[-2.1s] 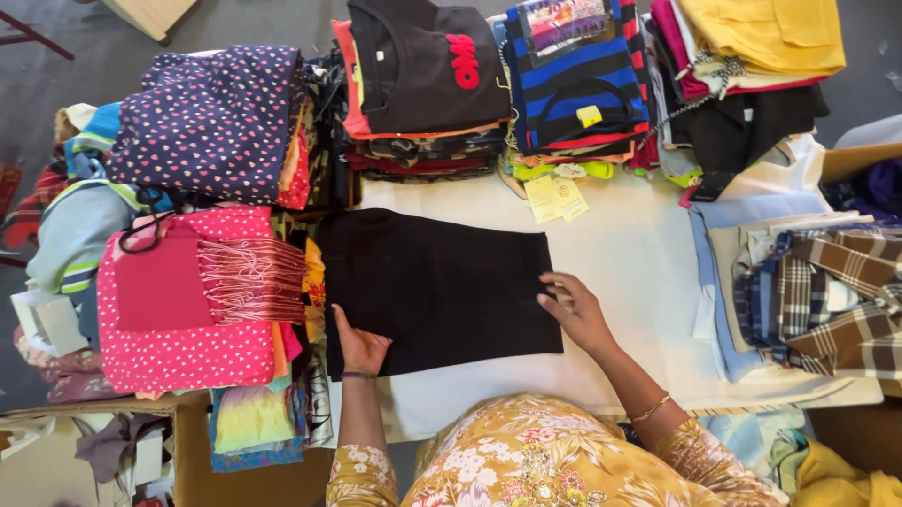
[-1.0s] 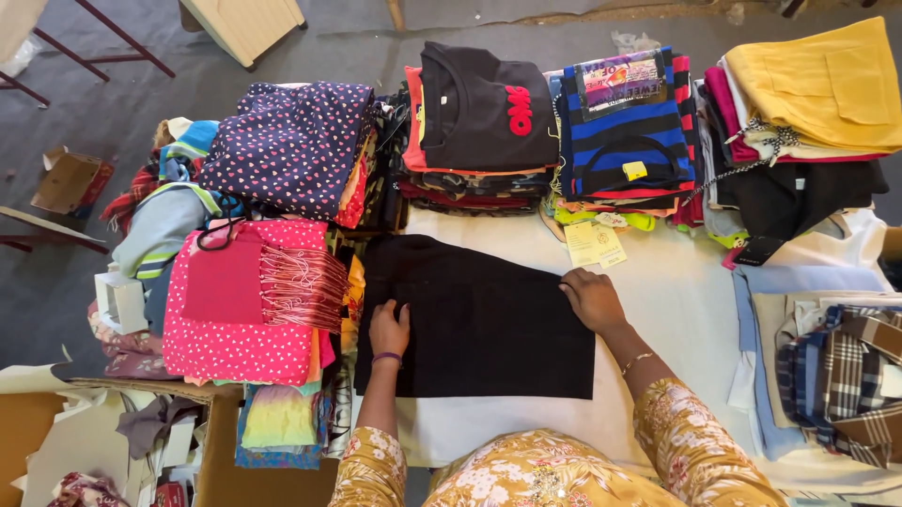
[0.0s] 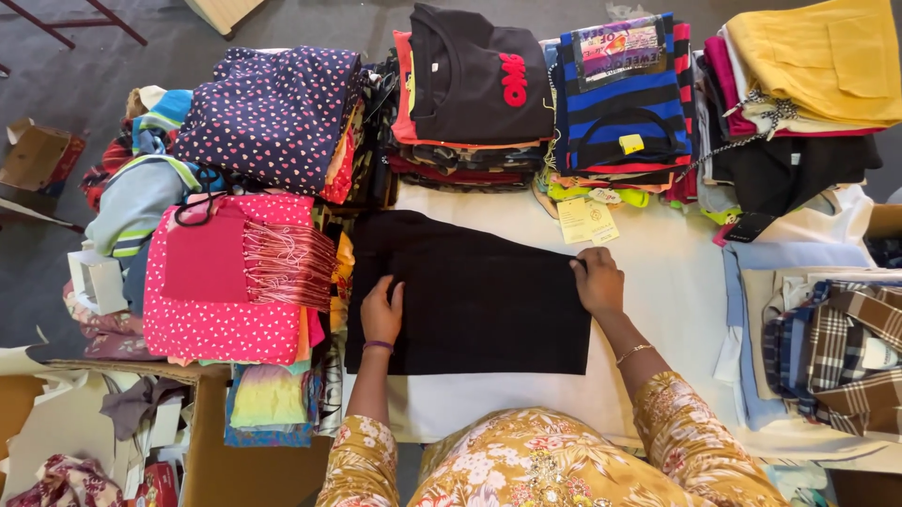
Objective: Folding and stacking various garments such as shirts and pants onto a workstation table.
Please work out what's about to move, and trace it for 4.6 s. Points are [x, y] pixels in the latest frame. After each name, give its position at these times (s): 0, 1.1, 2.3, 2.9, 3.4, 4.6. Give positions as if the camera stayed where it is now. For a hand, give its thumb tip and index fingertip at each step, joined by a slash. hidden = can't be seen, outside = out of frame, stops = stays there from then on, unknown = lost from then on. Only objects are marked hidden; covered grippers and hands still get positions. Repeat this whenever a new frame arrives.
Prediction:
black pants: [472, 299] [547, 295] [549, 296] [547, 292] [482, 292] [489, 290]
left hand: [400, 283]/[389, 275] [434, 247]/[415, 229] [489, 241]/[480, 212] [475, 262]/[467, 244] [415, 291]/[432, 289] [442, 274]/[436, 277]
right hand: [573, 263]/[580, 257] [630, 286]/[645, 263] [622, 286]/[632, 264] [644, 296]/[652, 282] [490, 335]/[487, 299] [532, 335]/[535, 306]

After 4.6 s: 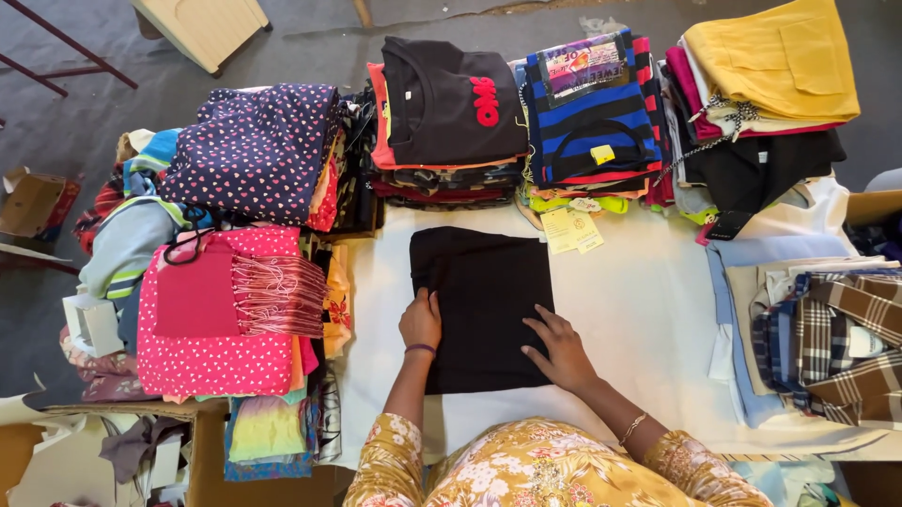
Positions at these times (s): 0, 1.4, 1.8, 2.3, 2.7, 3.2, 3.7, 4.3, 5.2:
black pants: [482, 307] [481, 311] [481, 345] [389, 390] [281, 408] [253, 151] [183, 127] [519, 230] [508, 313]
left hand: [435, 295]/[429, 298] [454, 327]/[445, 302] [449, 329]/[450, 309] [359, 365]/[368, 350] [210, 442]/[253, 394] [171, 121]/[186, 102] [84, 106]/[111, 92] [447, 277]/[458, 266] [443, 339]/[440, 320]
right hand: [526, 350]/[528, 320] [518, 352]/[521, 319] [538, 335]/[538, 313] [581, 346]/[591, 316] [582, 348]/[591, 319] [579, 345]/[588, 318] [578, 348]/[587, 322] [574, 320]/[546, 311] [770, 316]/[789, 306]

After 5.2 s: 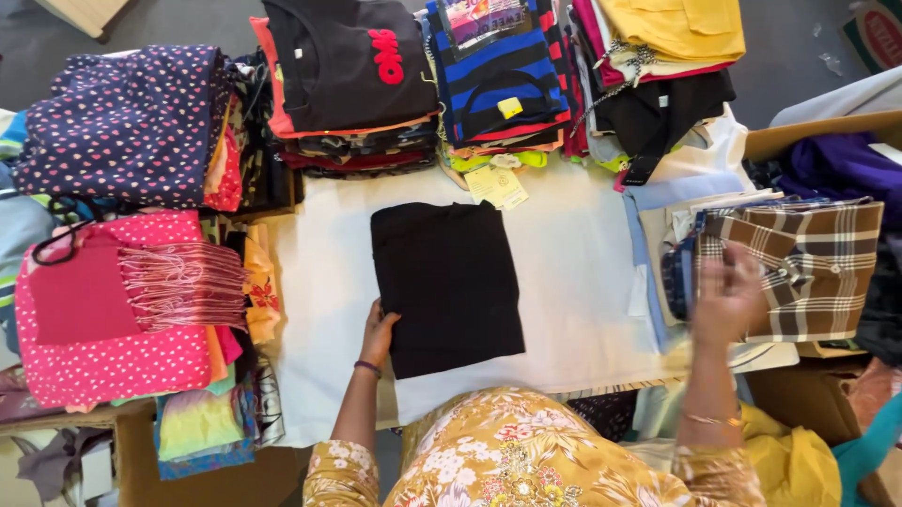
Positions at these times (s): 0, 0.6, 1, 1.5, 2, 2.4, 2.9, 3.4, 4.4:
black pants: [448, 289] [436, 226] stops
brown plaid shirt: [792, 273] [784, 264] [774, 252] [724, 238] [502, 301] [465, 302] stops
blue plaid shirt: [679, 279] [679, 279] [679, 279] [679, 279] [679, 279] [679, 279] [754, 275] [760, 276] [675, 252]
left hand: [397, 312]/[392, 293] [430, 283]/[402, 261] [440, 305]/[428, 281] [532, 298]/[488, 234] [449, 302]/[458, 297] [433, 316]/[426, 301] [428, 308]/[427, 298] [423, 308]/[420, 288] [439, 308]/[421, 277]
right hand: [706, 259]/[724, 248] [839, 290]/[819, 277] [811, 270]/[845, 263] [754, 261]/[782, 249] [537, 244]/[542, 225] [703, 244]/[731, 233] [814, 298]/[833, 309] [821, 283]/[826, 302] [697, 271]/[718, 234]

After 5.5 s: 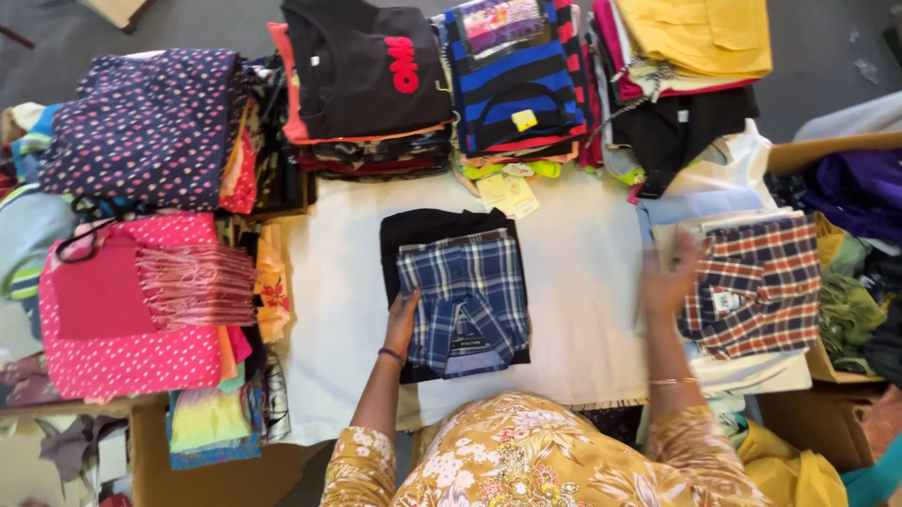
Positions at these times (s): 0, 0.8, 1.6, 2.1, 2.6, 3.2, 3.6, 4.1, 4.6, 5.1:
red and navy checked shirt: [754, 286] [744, 279] [743, 257] [453, 308] stops
bundle of cream and beige shirts: [733, 221] [733, 221] [733, 221] [733, 221] [733, 221] [733, 221] [722, 253] [694, 260] [695, 227] [546, 249]
left hand: [417, 293]/[416, 287] [412, 289]/[418, 285] [411, 288]/[417, 287] [393, 286]/[412, 285] [411, 295]/[413, 284] stops
right hand: [647, 251]/[676, 233] [780, 311]/[801, 314] [744, 281]/[774, 262] [488, 290]/[491, 273] [715, 266]/[754, 272] [789, 302]/[790, 311] [780, 305]/[800, 314] [779, 298]/[793, 297] [754, 293]/[775, 279] [623, 301]/[630, 274]

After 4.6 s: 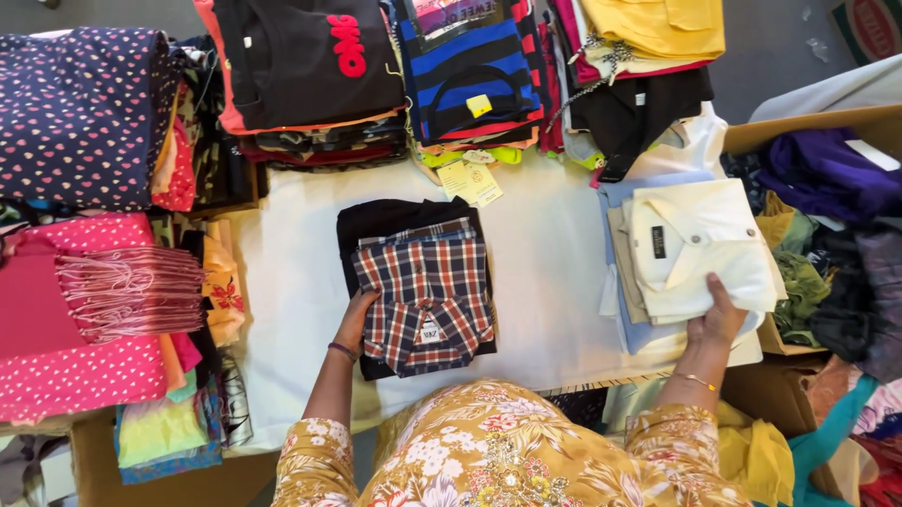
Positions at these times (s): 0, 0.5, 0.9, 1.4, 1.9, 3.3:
bundle of cream and beige shirts: [698, 253] [527, 264] [424, 312] [406, 314] [397, 320] [393, 313]
left hand: [374, 289]/[378, 280] [375, 292]/[383, 286] [383, 292]/[392, 283] [383, 289]/[395, 279] [386, 285]/[398, 273] [405, 298]/[408, 281]
right hand: [715, 278]/[733, 263] [594, 292]/[600, 266] [506, 278]/[499, 257] [471, 295]/[469, 272] [475, 291]/[476, 272] [422, 320]/[415, 269]

